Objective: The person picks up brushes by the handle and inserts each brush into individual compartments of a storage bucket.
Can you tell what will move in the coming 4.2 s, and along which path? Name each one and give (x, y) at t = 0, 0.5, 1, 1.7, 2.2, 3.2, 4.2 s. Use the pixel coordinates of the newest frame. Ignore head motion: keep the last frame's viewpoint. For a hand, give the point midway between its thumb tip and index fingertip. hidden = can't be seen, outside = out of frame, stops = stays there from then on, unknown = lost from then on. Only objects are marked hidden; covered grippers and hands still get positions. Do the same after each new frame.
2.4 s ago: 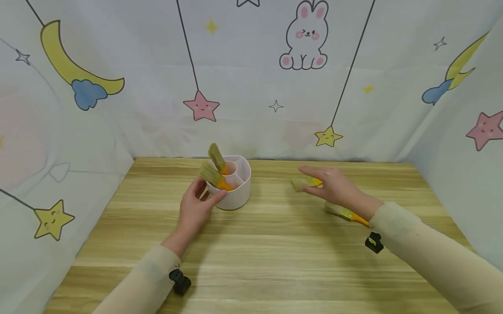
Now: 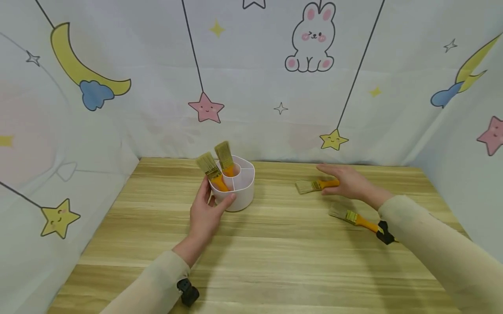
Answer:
orange-handled paintbrush: (324, 184) (324, 184) (323, 184) (323, 185) (321, 185) (313, 179) (282, 167)
right hand: (314, 179) (316, 181) (316, 181) (315, 183) (315, 183) (306, 178) (275, 166)

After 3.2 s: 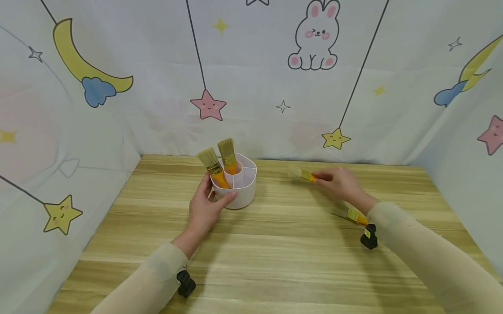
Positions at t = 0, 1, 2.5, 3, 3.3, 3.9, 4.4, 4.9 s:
orange-handled paintbrush: (314, 179) (283, 165) (248, 156) (238, 155) (236, 156) (236, 160) (238, 169) (235, 176)
right hand: (308, 177) (276, 165) (244, 154) (234, 152) (232, 154) (231, 158) (234, 167) (234, 175)

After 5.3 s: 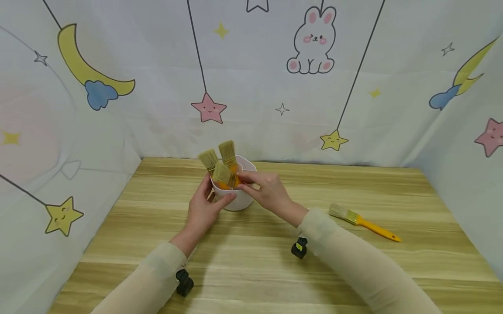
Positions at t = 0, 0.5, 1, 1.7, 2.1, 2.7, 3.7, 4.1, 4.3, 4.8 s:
left hand: (220, 180) (221, 180) (220, 180) (218, 180) (218, 178) (210, 183) (220, 188) (220, 185) stops
right hand: (233, 181) (232, 184) (234, 185) (255, 179) (273, 179) (300, 185) (336, 196) (348, 204) (352, 208) (357, 214)

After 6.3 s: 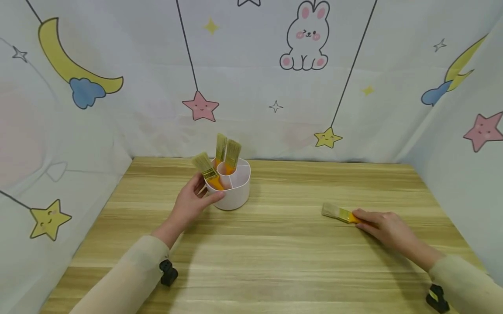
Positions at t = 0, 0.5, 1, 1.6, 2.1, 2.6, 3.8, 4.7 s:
orange-handled paintbrush: (355, 218) (355, 218) (350, 212) (330, 190) (307, 179) (290, 175) (240, 163) (223, 165)
right hand: (350, 218) (349, 218) (344, 211) (323, 191) (301, 179) (284, 176) (237, 165) (219, 166)

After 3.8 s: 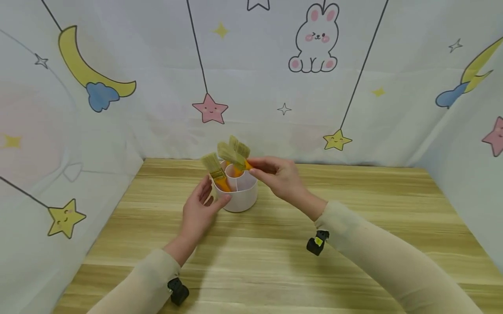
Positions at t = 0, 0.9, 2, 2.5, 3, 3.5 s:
orange-handled paintbrush: (248, 166) (231, 168) (239, 181) (240, 183) stops
right hand: (245, 167) (227, 168) (237, 182) (236, 184) stops

